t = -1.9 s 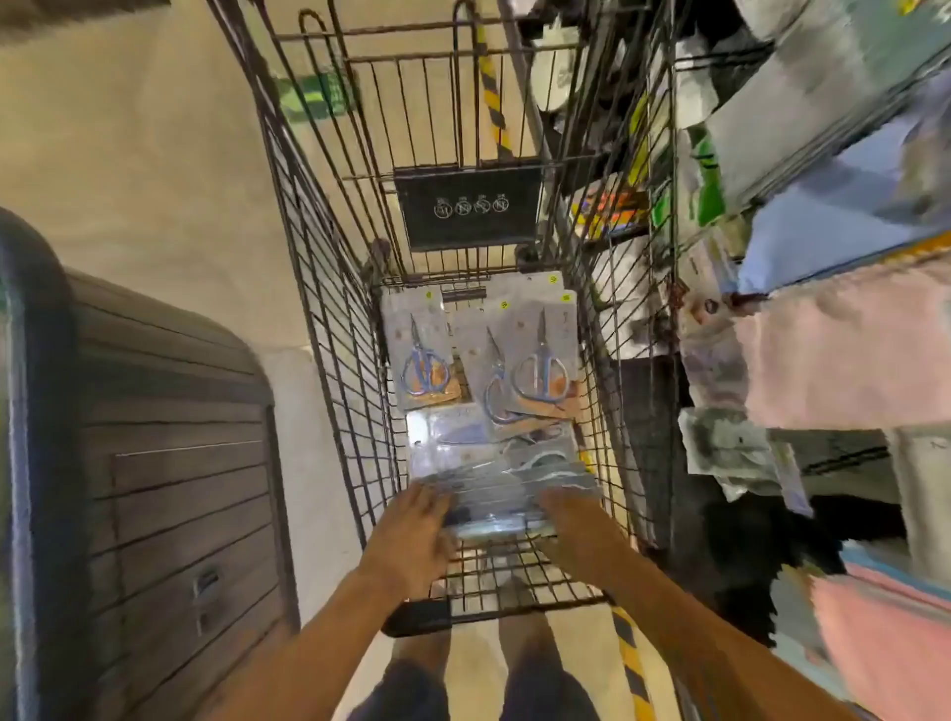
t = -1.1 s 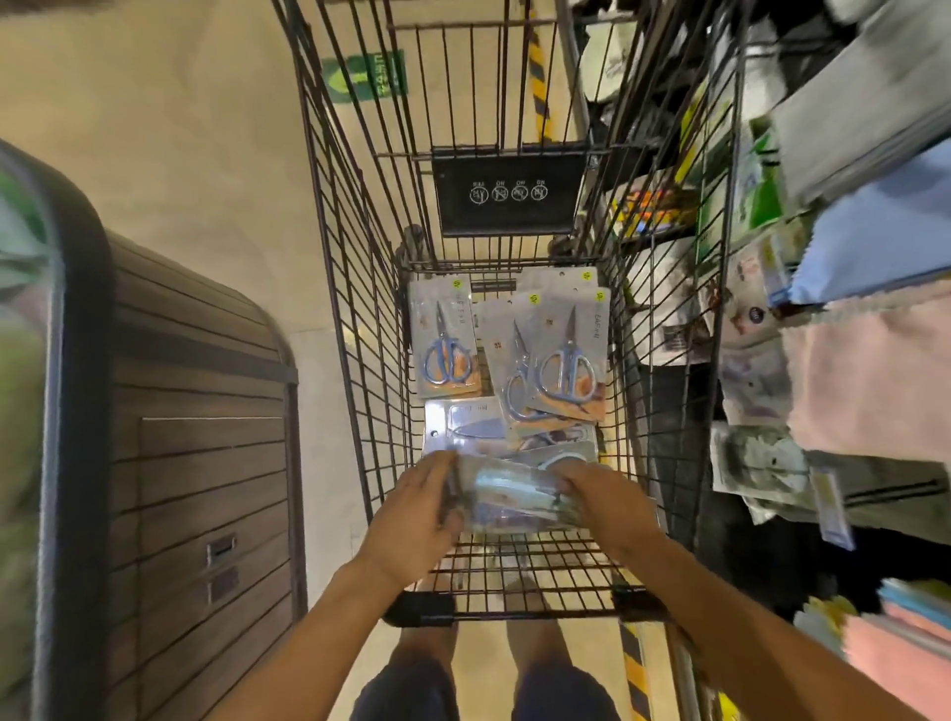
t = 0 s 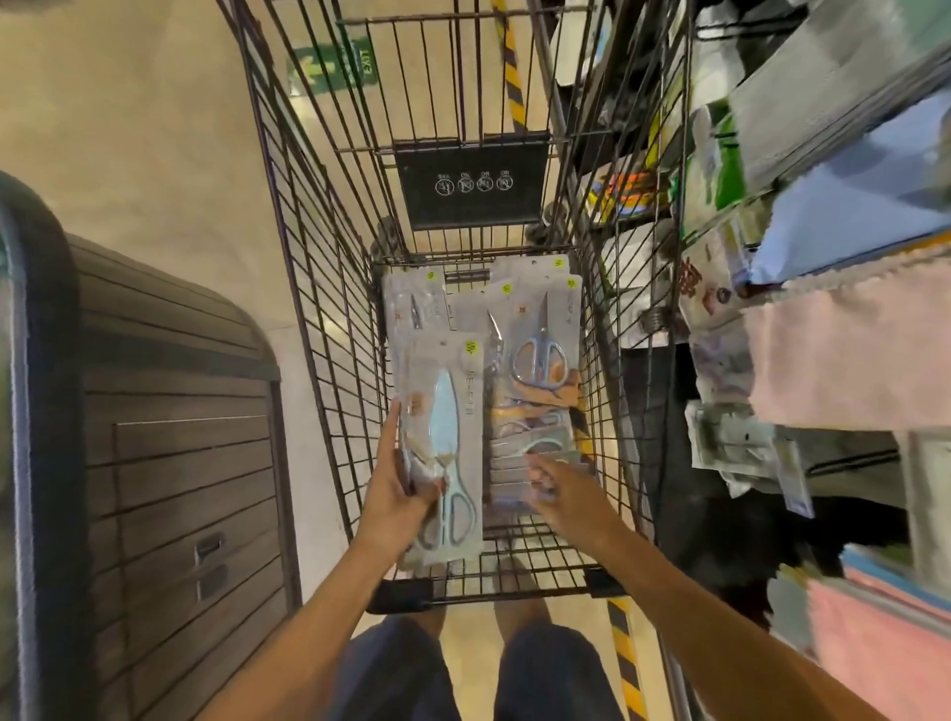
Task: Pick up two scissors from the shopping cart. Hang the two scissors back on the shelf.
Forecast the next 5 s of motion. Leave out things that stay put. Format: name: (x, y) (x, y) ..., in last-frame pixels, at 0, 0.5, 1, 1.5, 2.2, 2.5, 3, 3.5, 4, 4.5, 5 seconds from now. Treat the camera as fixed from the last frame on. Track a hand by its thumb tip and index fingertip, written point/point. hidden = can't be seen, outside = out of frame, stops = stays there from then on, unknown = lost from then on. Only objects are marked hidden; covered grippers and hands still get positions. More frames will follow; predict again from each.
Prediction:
packaged mint green scissors: (443, 449) (436, 450) (426, 428) (368, 348) (266, 556) outside hidden hidden hidden hidden hidden
packaged slate blue scissors: (520, 501) (521, 497) (516, 477) (593, 422) outside outside hidden hidden hidden hidden hidden
left hand: (446, 487)/(406, 400) (434, 486)/(399, 409) (423, 466)/(381, 383) (372, 408)/(254, 268) (265, 615)/(143, 388) outside/(275, 684) unknown
right hand: (528, 504)/(518, 469) (531, 516)/(510, 484) (531, 488)/(520, 471) (618, 430)/(645, 354) outside outside unknown

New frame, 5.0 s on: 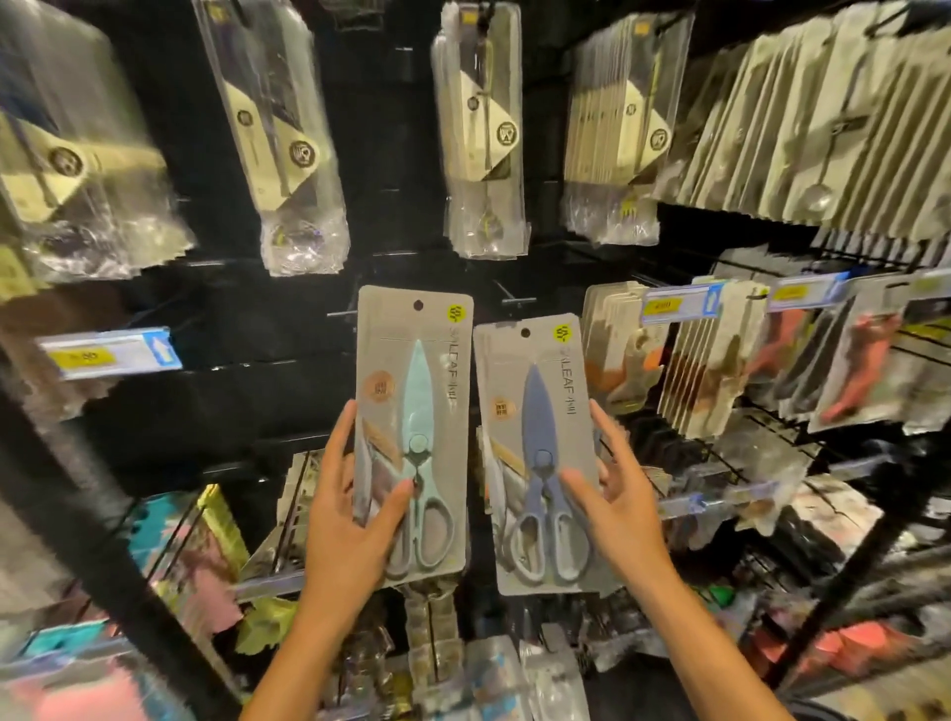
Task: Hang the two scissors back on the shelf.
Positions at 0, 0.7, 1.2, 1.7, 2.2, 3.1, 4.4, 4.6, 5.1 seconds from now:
packaged mint green scissors: (415, 436) (416, 418) (413, 390) (409, 374) (414, 385) (493, 435) (497, 379) (492, 372) (489, 355)
packaged slate blue scissors: (541, 455) (541, 428) (512, 389) (495, 365) (488, 303) (488, 303) (488, 303) hidden hidden
left hand: (414, 481)/(352, 403) (419, 462)/(359, 389) (414, 438)/(352, 365) (412, 423)/(349, 348) (417, 435)/(356, 363) (495, 483)/(440, 396) (503, 414)/(457, 346) (500, 405)/(458, 337) (451, 453)/(430, 394)
right hand: (567, 468)/(590, 405) (551, 436)/(576, 379) (529, 405)/(548, 355) (512, 381)/(527, 331) (497, 407)/(512, 354) (535, 463)/(546, 404) (508, 413)/(536, 345) (495, 402)/(523, 335) (513, 450)/(509, 401)

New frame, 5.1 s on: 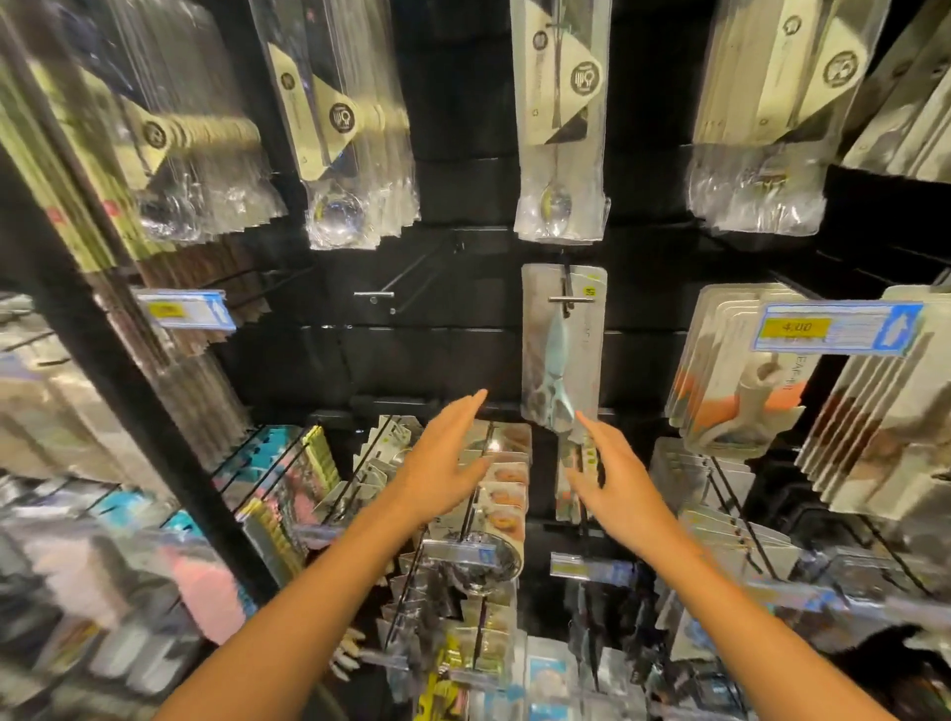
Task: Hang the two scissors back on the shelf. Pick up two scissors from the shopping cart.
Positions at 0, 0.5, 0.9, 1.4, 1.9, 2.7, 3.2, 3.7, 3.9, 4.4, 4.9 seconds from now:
left hand: (491, 458)/(481, 389) (278, 663)/(279, 591) outside outside outside outside outside outside outside outside outside
right hand: (566, 471)/(575, 412) (372, 618)/(356, 570) outside outside outside outside outside outside outside outside outside

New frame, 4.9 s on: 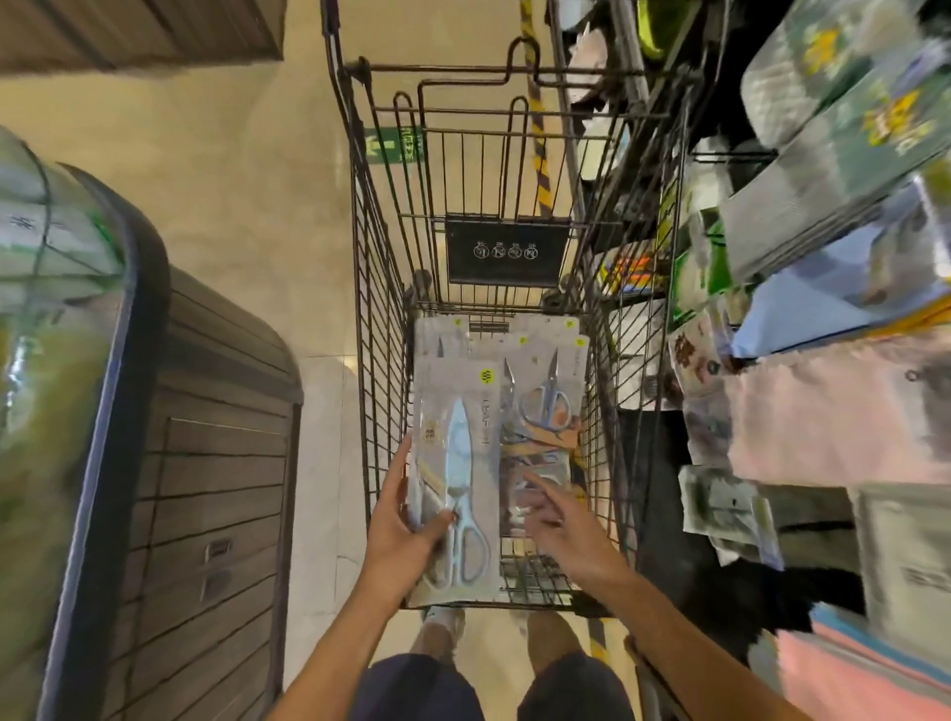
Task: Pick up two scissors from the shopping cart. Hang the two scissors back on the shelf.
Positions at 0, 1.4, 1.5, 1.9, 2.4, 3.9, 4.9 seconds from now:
packaged light blue scissors: (456, 482) (440, 444) (435, 432) (436, 398) (514, 500) hidden hidden
packaged light blue scissors: (520, 513) (538, 473) (554, 466) (641, 451) outside hidden hidden
left hand: (455, 514)/(415, 437) (438, 476)/(398, 397) (436, 472)/(388, 388) (430, 463)/(333, 330) (466, 574)/(443, 391) unknown
right hand: (525, 526)/(521, 481) (565, 478)/(553, 432) (580, 473)/(572, 422) (676, 487)/(725, 398) outside unknown

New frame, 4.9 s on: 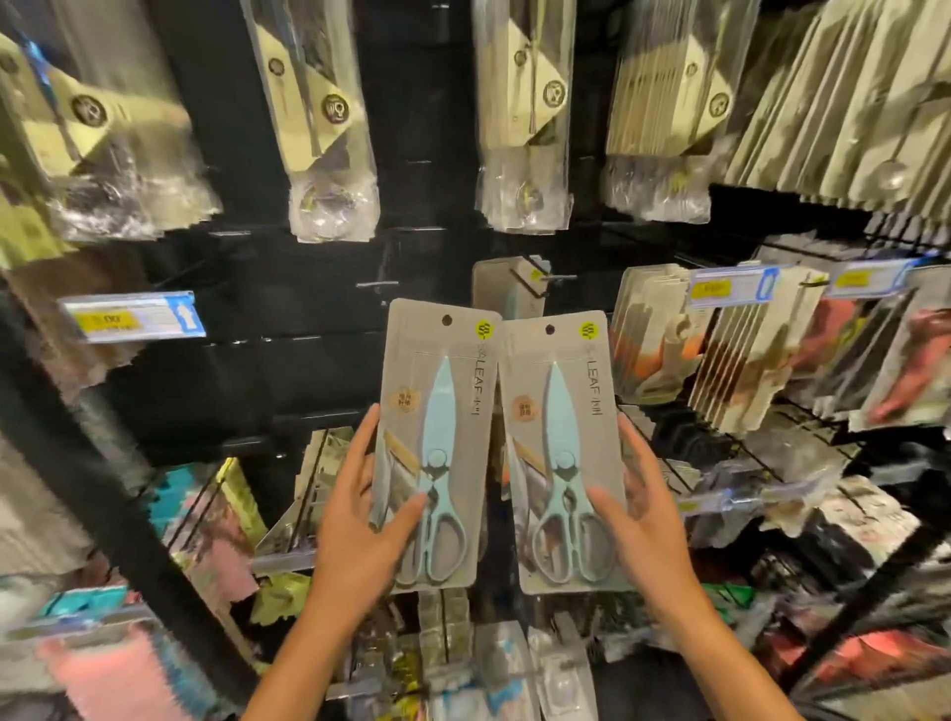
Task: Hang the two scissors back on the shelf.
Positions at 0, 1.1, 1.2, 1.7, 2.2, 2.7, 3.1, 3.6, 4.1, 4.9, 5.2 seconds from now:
packaged light blue scissors: (437, 449) (439, 409) (440, 407) (439, 387) (445, 388) (468, 406) (502, 426) (540, 411) (537, 406) (517, 347) (517, 347)
packaged light blue scissors: (563, 453) (554, 411) (551, 406) (533, 374) (526, 360) (548, 274) (548, 274) (548, 274) (548, 274) hidden hidden
left hand: (427, 494)/(379, 409) (437, 458)/(382, 376) (438, 456)/(384, 375) (436, 437)/(383, 356) (448, 438)/(395, 355) (471, 457)/(416, 375) (511, 476)/(452, 385) (548, 452)/(494, 357) (550, 441)/(494, 354) (504, 413)/(481, 358) (432, 487)/(427, 432)
right hand: (593, 485)/(621, 418) (579, 438)/(607, 376) (575, 435)/(600, 373) (549, 392)/(576, 339) (545, 395)/(574, 334) (518, 426)/(535, 353) (548, 446)/(567, 376) (586, 431)/(599, 372) (583, 419)/(589, 363) (543, 410)/(554, 352) (519, 459)/(499, 427)

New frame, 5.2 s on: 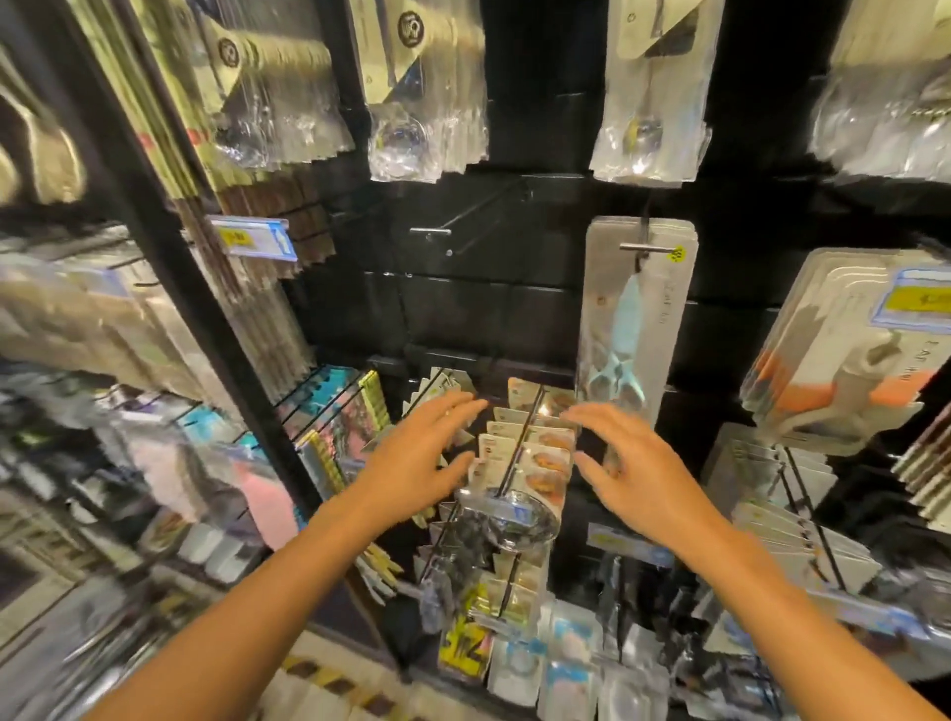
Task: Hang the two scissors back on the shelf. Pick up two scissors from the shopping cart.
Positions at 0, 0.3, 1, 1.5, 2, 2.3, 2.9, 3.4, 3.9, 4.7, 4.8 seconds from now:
packaged light blue scissors: hidden hidden outside outside outside outside outside outside (27, 720) outside outside
left hand: (472, 453)/(484, 397) (305, 557)/(315, 498) outside outside outside outside outside outside outside outside outside
right hand: (573, 457)/(563, 415) (403, 539)/(388, 494) outside/(58, 720) outside/(13, 712) (21, 659)/(18, 655) (18, 664)/outside (62, 681)/(56, 679) (101, 706)/(80, 698) (32, 708)/(50, 703) (25, 680)/(18, 672) (64, 675)/(60, 666)

